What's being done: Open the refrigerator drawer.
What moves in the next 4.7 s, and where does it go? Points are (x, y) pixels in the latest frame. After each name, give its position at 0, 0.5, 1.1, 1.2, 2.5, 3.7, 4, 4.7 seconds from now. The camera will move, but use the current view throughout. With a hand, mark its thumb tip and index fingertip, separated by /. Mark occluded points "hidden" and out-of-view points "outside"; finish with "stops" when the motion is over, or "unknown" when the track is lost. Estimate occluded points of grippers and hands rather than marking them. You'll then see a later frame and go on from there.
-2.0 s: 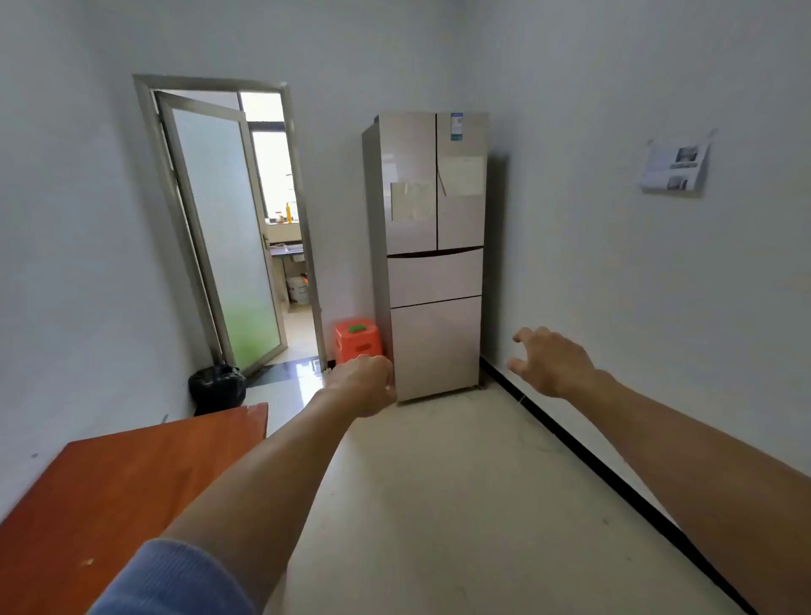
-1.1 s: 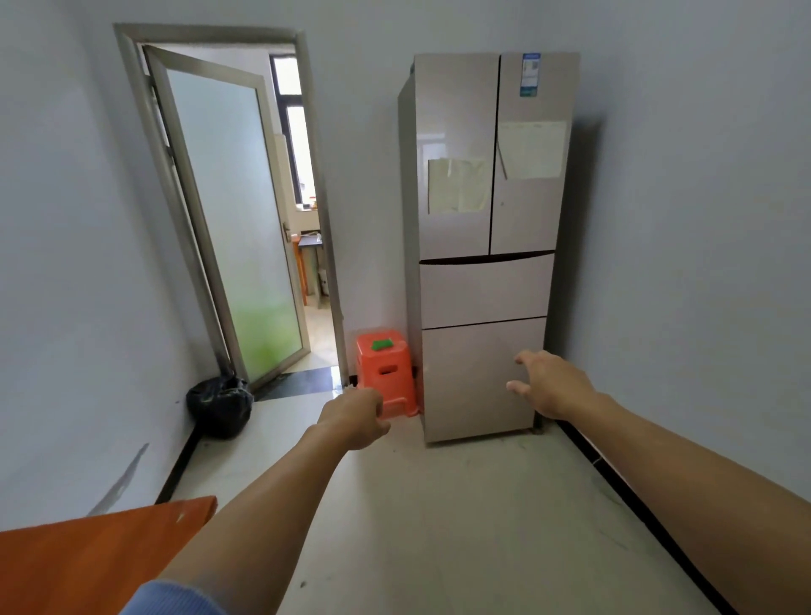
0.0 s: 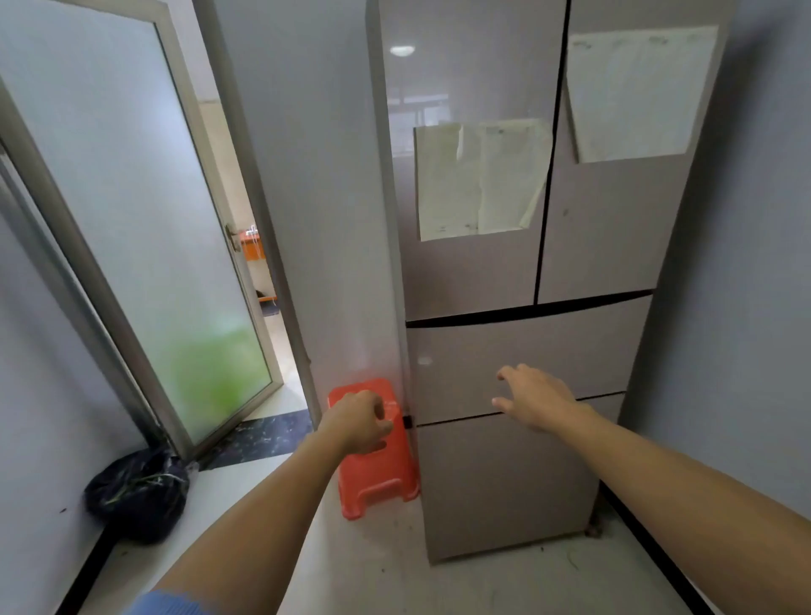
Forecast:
middle refrigerator door: (526, 359) (526, 359) (538, 365) (540, 368) (712, 455) (772, 435) (724, 390) (724, 390)
left hand: (389, 422)/(382, 423) (410, 321)/(399, 327) (411, 310)/(411, 320) (412, 317)/(417, 332) (722, 383)/(710, 369) (675, 363)/(667, 365) (540, 362)/(529, 363) (463, 343)/(477, 347)
right hand: (492, 396)/(498, 372) (464, 338)/(475, 327) (464, 338)/(474, 335) (468, 342)/(476, 338) outside (791, 352)/(791, 341) (638, 347)/(637, 337) (571, 323)/(561, 332)

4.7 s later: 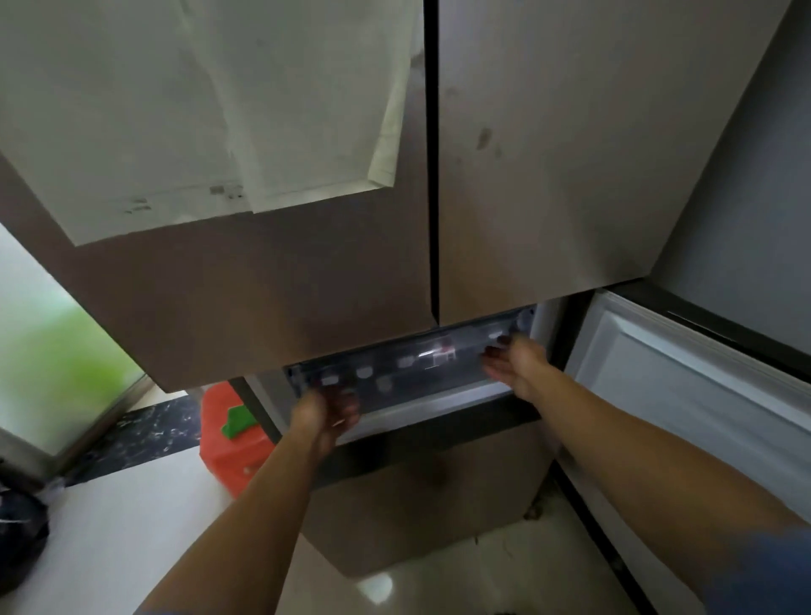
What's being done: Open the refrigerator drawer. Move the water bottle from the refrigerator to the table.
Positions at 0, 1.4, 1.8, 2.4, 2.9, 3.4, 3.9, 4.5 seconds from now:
clear plastic refrigerator drawer: (412, 368) (447, 418) (450, 433) stops
water bottle with red label: hidden (391, 426) (391, 426) (391, 426) (372, 404) (389, 410) (393, 452) (307, 533)
left hand: (324, 384)/(347, 389) (357, 504)/(371, 493) (338, 518)/(372, 513) (353, 497)/(359, 511) (298, 537)/(302, 550) (268, 529)/(271, 540) (349, 500)/(323, 418) (332, 580)/(318, 517)
right hand: (506, 330)/(492, 342) (584, 406)/(568, 418) (599, 433)/(568, 442) (451, 410)/(460, 426) (349, 470)/(378, 388) (373, 406)/(386, 403) (436, 437)/(426, 425) (336, 430)/(345, 439)

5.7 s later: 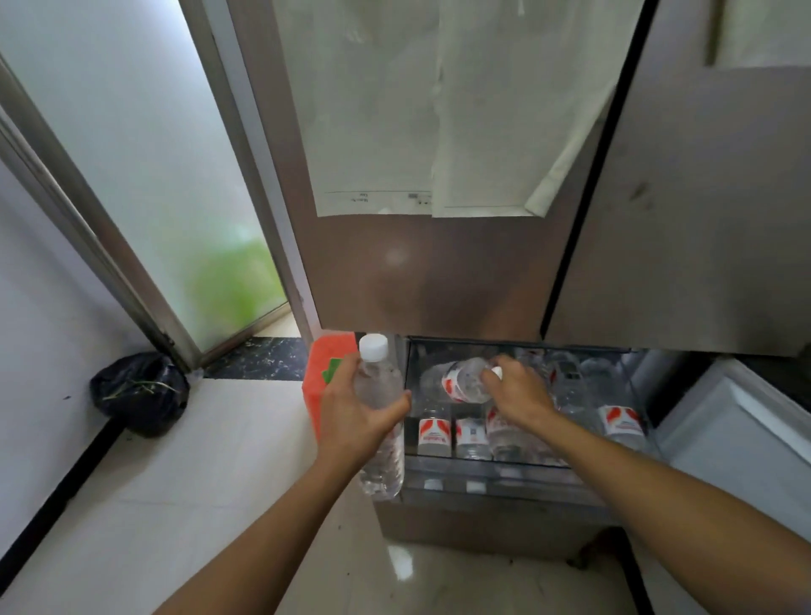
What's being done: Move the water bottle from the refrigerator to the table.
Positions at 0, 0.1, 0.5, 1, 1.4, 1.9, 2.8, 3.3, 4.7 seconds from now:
water bottle with red label: (379, 418) (386, 414) (369, 418) outside hidden hidden hidden hidden hidden
water bottle with red label: (456, 382) (472, 395) (484, 423) (294, 524) outside hidden hidden hidden hidden
left hand: (411, 391)/(379, 355) (407, 365)/(386, 350) (398, 357)/(369, 355) (139, 573)/(99, 601) unknown
right hand: (485, 368)/(489, 371) (490, 363)/(500, 365) (475, 353)/(499, 347) (252, 472)/(292, 446) outside unknown

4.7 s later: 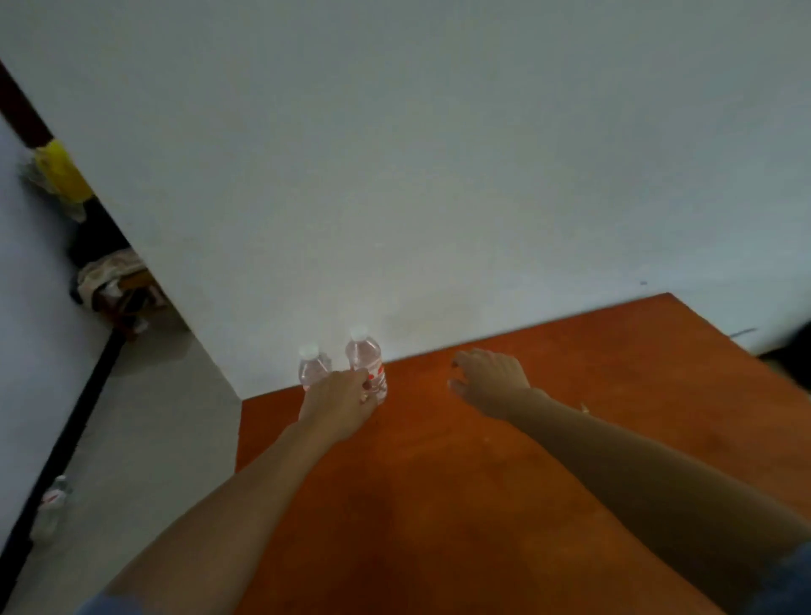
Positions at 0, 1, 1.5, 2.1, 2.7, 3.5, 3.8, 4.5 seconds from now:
left hand: (376, 390)/(369, 381) outside unknown

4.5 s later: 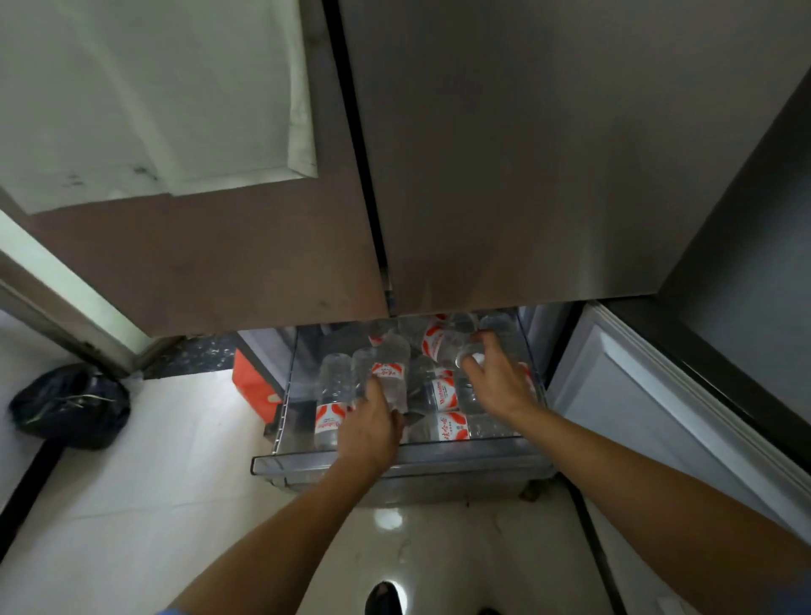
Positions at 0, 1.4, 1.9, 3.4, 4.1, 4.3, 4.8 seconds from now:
water bottle with red label: (389, 377) outside hidden hidden hidden hidden hidden
water bottle with red label: (450, 347) outside outside hidden hidden hidden hidden
left hand: (405, 406)/(376, 376) outside unknown
right hand: (463, 352)/(469, 341) outside unknown

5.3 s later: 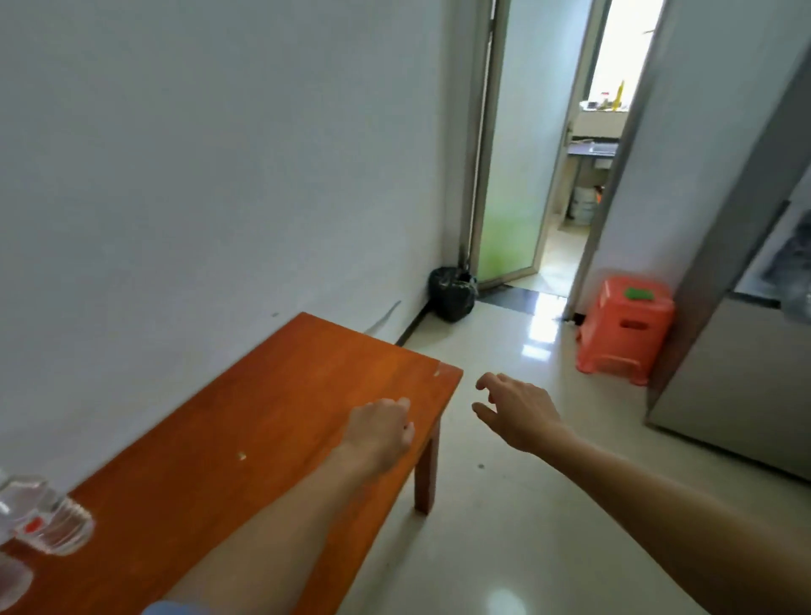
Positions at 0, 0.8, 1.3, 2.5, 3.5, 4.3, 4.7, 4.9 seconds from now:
left hand: (412, 416)/(403, 420) (742, 340)/(728, 338) outside outside outside outside outside outside
right hand: (470, 399)/(474, 379) outside outside outside outside outside outside outside

